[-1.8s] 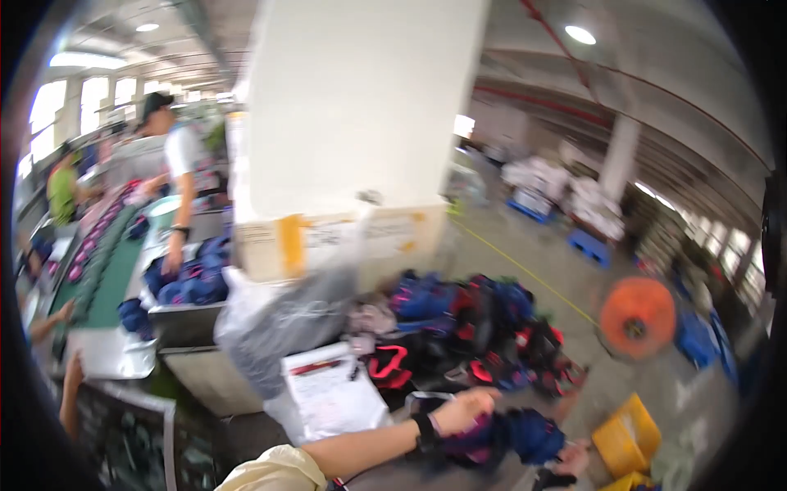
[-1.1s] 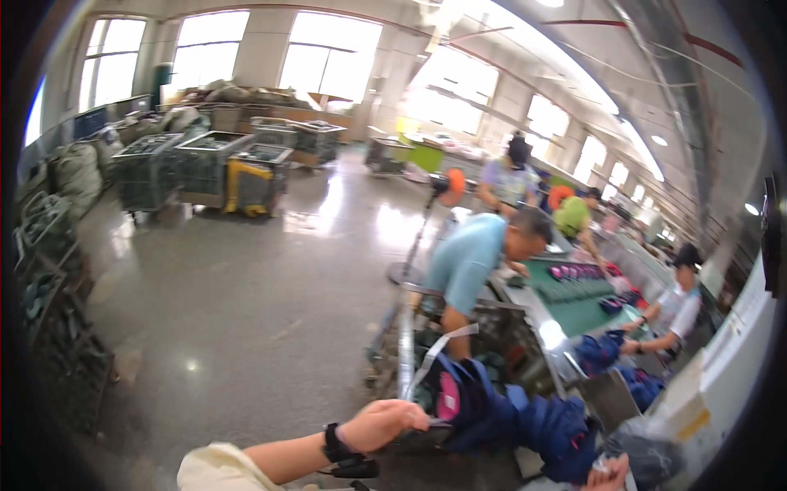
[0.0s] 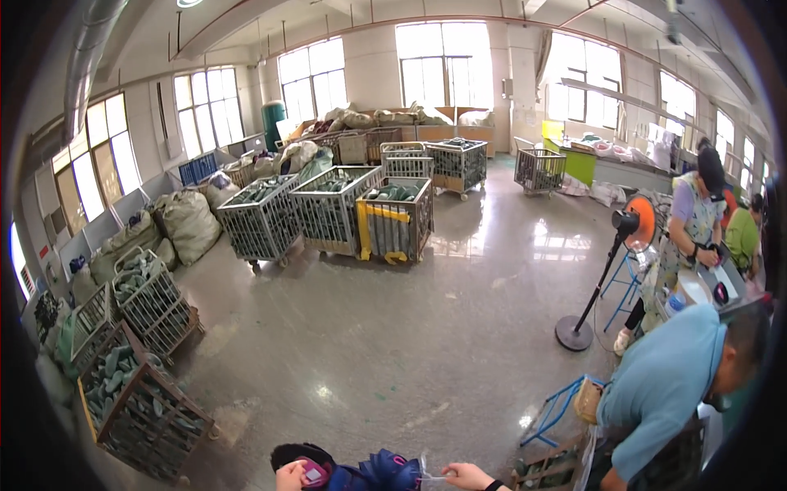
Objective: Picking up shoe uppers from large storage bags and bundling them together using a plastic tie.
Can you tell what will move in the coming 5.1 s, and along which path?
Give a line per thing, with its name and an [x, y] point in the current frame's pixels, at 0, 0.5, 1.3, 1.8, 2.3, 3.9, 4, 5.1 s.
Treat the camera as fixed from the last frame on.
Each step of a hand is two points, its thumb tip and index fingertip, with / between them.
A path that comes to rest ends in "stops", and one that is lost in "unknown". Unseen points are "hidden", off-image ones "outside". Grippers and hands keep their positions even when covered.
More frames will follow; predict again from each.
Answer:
bundle of navy shoe uppers: [366, 473] [417, 364] [473, 256] [509, 233] [549, 222] [689, 174] [691, 178] [696, 189]
white tie strip: [429, 474] hidden hidden hidden hidden [699, 191] [700, 194] [682, 212]
small black snips: hidden hidden [517, 261] hidden hidden [696, 188] [698, 190] hidden
left hand: [299, 464]/[306, 465] [396, 376]/[396, 382] [430, 310]/[425, 312] [480, 257]/[479, 258] [522, 241]/[521, 243] [704, 198]/[702, 198] [706, 203]/[704, 202] [689, 216]/[691, 216]
right hand: [443, 479]/[446, 475] [480, 392]/[482, 393] [511, 264]/[512, 266] [543, 254]/[543, 259] [575, 248]/[574, 251] [698, 187]/[696, 190] [701, 189]/[698, 192] [671, 207]/[669, 210]

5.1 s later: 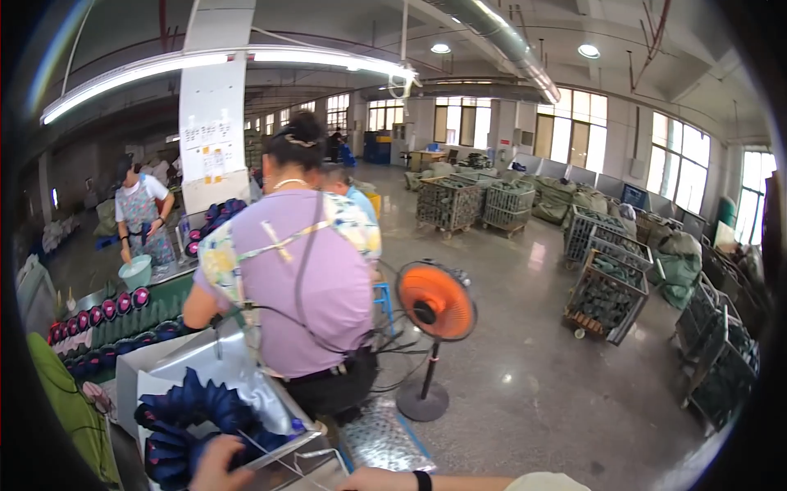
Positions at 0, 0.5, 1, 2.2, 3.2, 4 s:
bundle of navy shoe uppers: [191, 430] [310, 444] hidden hidden hidden hidden
white tie strip: [289, 464] [566, 413] [571, 368] [527, 263] [462, 214] [404, 203]
small black snips: hidden [589, 425] hidden hidden [451, 214] hidden
left hand: [250, 465]/[242, 455] [528, 386]/[533, 392] [573, 343]/[572, 356] [511, 271]/[509, 277] [450, 219]/[447, 217] [403, 202]/[401, 201]
right hand: outside [581, 429]/[579, 433] [580, 377]/[577, 372] [513, 269]/[512, 271] [450, 214]/[451, 216] [402, 201]/[401, 204]

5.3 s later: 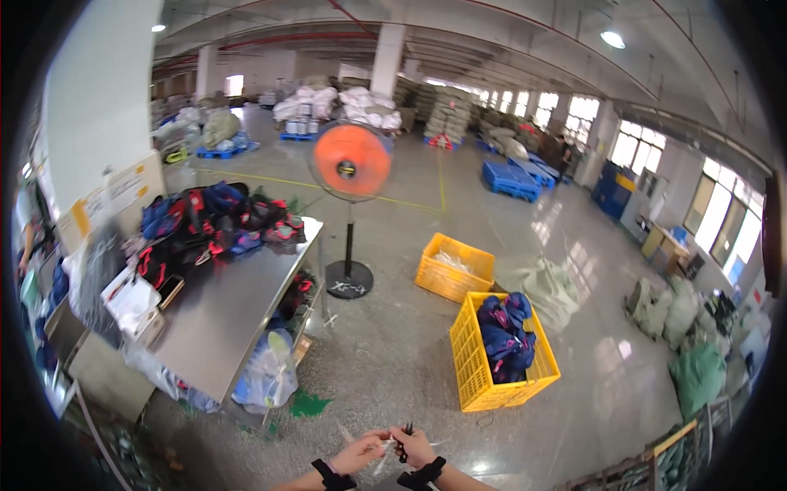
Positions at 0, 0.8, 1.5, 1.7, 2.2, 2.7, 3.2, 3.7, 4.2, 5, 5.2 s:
ring bundle of navy shoe uppers: [508, 350] [508, 350] [508, 350] [508, 350] [508, 350] [509, 352] [527, 306] [447, 280] [248, 224] [210, 307] [199, 307]
white tie strip: [384, 449] [445, 334] hidden hidden hidden hidden hidden hidden hidden hidden hidden
white tie strip: hidden hidden hidden hidden [519, 350] [517, 353] [557, 307] hidden hidden hidden hidden
small black snips: [405, 442] [461, 341] [485, 348] [484, 368] hidden hidden hidden hidden hidden hidden hidden
left hand: [381, 451]/[382, 451] [440, 323]/[436, 328] [464, 241]/[464, 239] [469, 244]/[467, 238] [416, 315]/[414, 317] [405, 333]/[397, 333] [424, 324]/[419, 328] [356, 405]/[354, 408] [367, 460]/[367, 462] [265, 337]/[242, 367] [242, 325]/[234, 344]
right hand: [393, 431]/[394, 437] [453, 340]/[454, 345] [481, 344]/[478, 346] [479, 364]/[476, 366] [490, 360]/[488, 364] [491, 358]/[492, 364] [542, 309]/[544, 311] [458, 260]/[458, 262] [311, 239]/[312, 234] [249, 275]/[243, 273] [214, 284]/[209, 285]

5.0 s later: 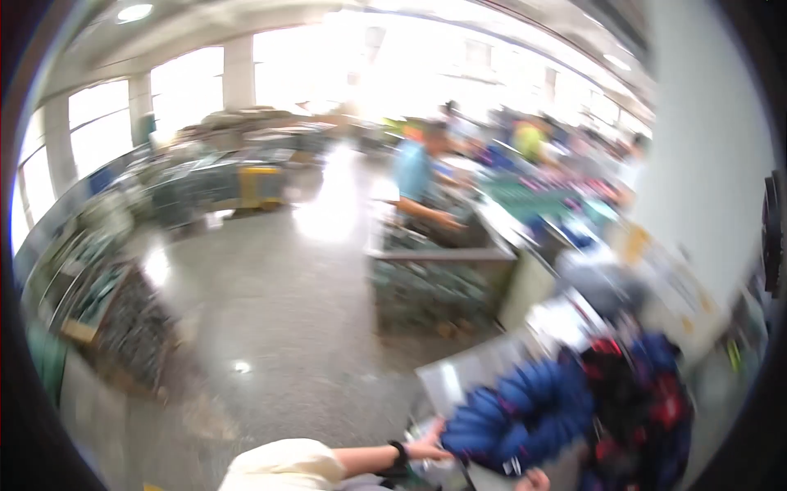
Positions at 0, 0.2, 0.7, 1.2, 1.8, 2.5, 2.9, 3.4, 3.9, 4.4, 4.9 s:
ring bundle of navy shoe uppers: [519, 415] [519, 399] [529, 385] [533, 403] [538, 404] [533, 398] [530, 399] stops
white tie strip: hidden hidden hidden hidden [505, 461] hidden hidden [476, 437] [478, 435] [481, 449] [469, 461]
left hand: [449, 457]/[440, 415] [475, 440]/[472, 426] [491, 417]/[483, 401] [455, 419]/[459, 414] [459, 414]/[458, 398] [488, 450]/[497, 438] [476, 442]/[475, 441] [472, 436]/[473, 438] [483, 428]/[476, 438] [473, 444]/[488, 442] [476, 452]/[481, 447]
right hand: [535, 480]/[542, 473] [539, 428]/[544, 423] [555, 443]/[562, 434] [459, 475]/[462, 470] [513, 479]/[535, 478] [512, 442]/[512, 438] [512, 457]/[515, 446] [487, 455]/[489, 446] [471, 447]/[480, 443] [479, 473]/[481, 477] [498, 471]/[498, 463]

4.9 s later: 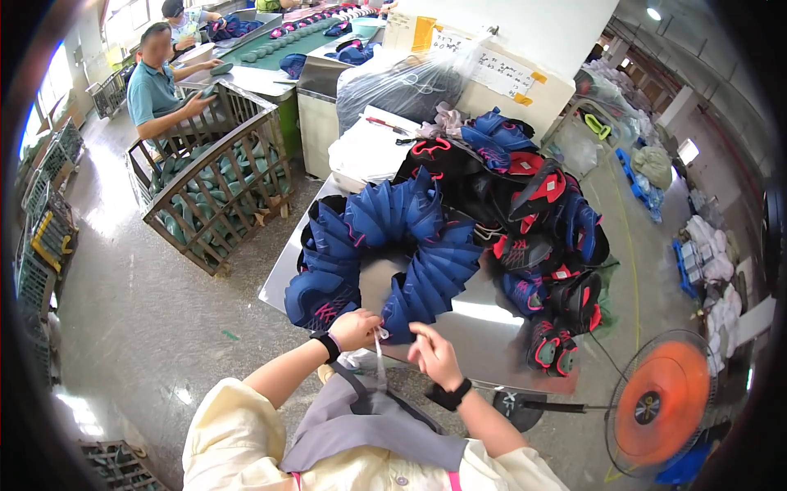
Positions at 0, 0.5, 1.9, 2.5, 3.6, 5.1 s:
ring bundle of navy shoe uppers: [381, 250] [384, 250] [393, 252] [401, 244] [395, 234] [435, 255]
white tie strip: [380, 350] [401, 329] [481, 338] [426, 347] [408, 323] [408, 323]
small black snips: hidden hidden [496, 352] hidden [432, 168] hidden
left hand: [378, 335]/[377, 326] [367, 334]/[366, 332] [465, 335]/[490, 316] [394, 315]/[411, 304] [412, 248]/[418, 234] [354, 130]/[332, 122]
right hand: [414, 343]/[407, 334] [445, 334]/[446, 334] [489, 343]/[479, 353] [363, 325]/[370, 324] [425, 190]/[418, 185] [452, 229]/[449, 225]

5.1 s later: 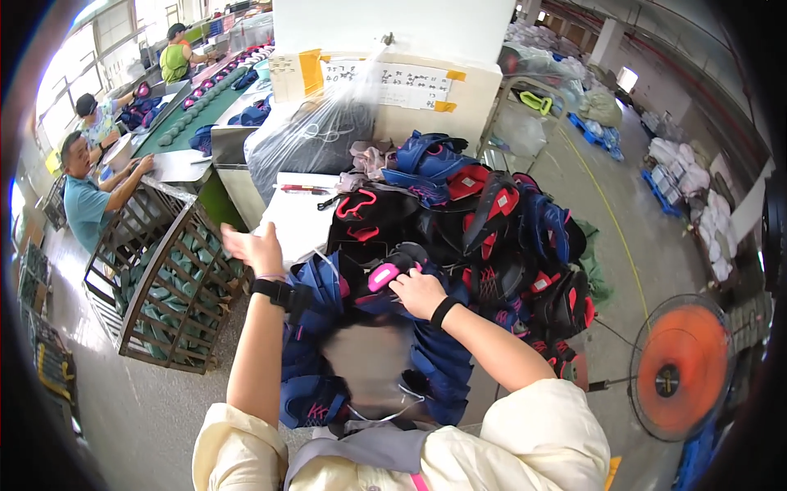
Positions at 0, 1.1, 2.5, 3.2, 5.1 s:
ring bundle of navy shoe uppers: [393, 325] [434, 344] [166, 248] [199, 102] hidden
left hand: [262, 224]/[237, 224] [431, 320]/[412, 303] [149, 268]/[155, 260] [182, 117]/[189, 113] [249, 171]/[257, 168]
right hand: [402, 293]/[398, 287] [442, 394]/[444, 387] [191, 288]/[197, 276] [220, 121]/[229, 110] [285, 290]/[305, 286]

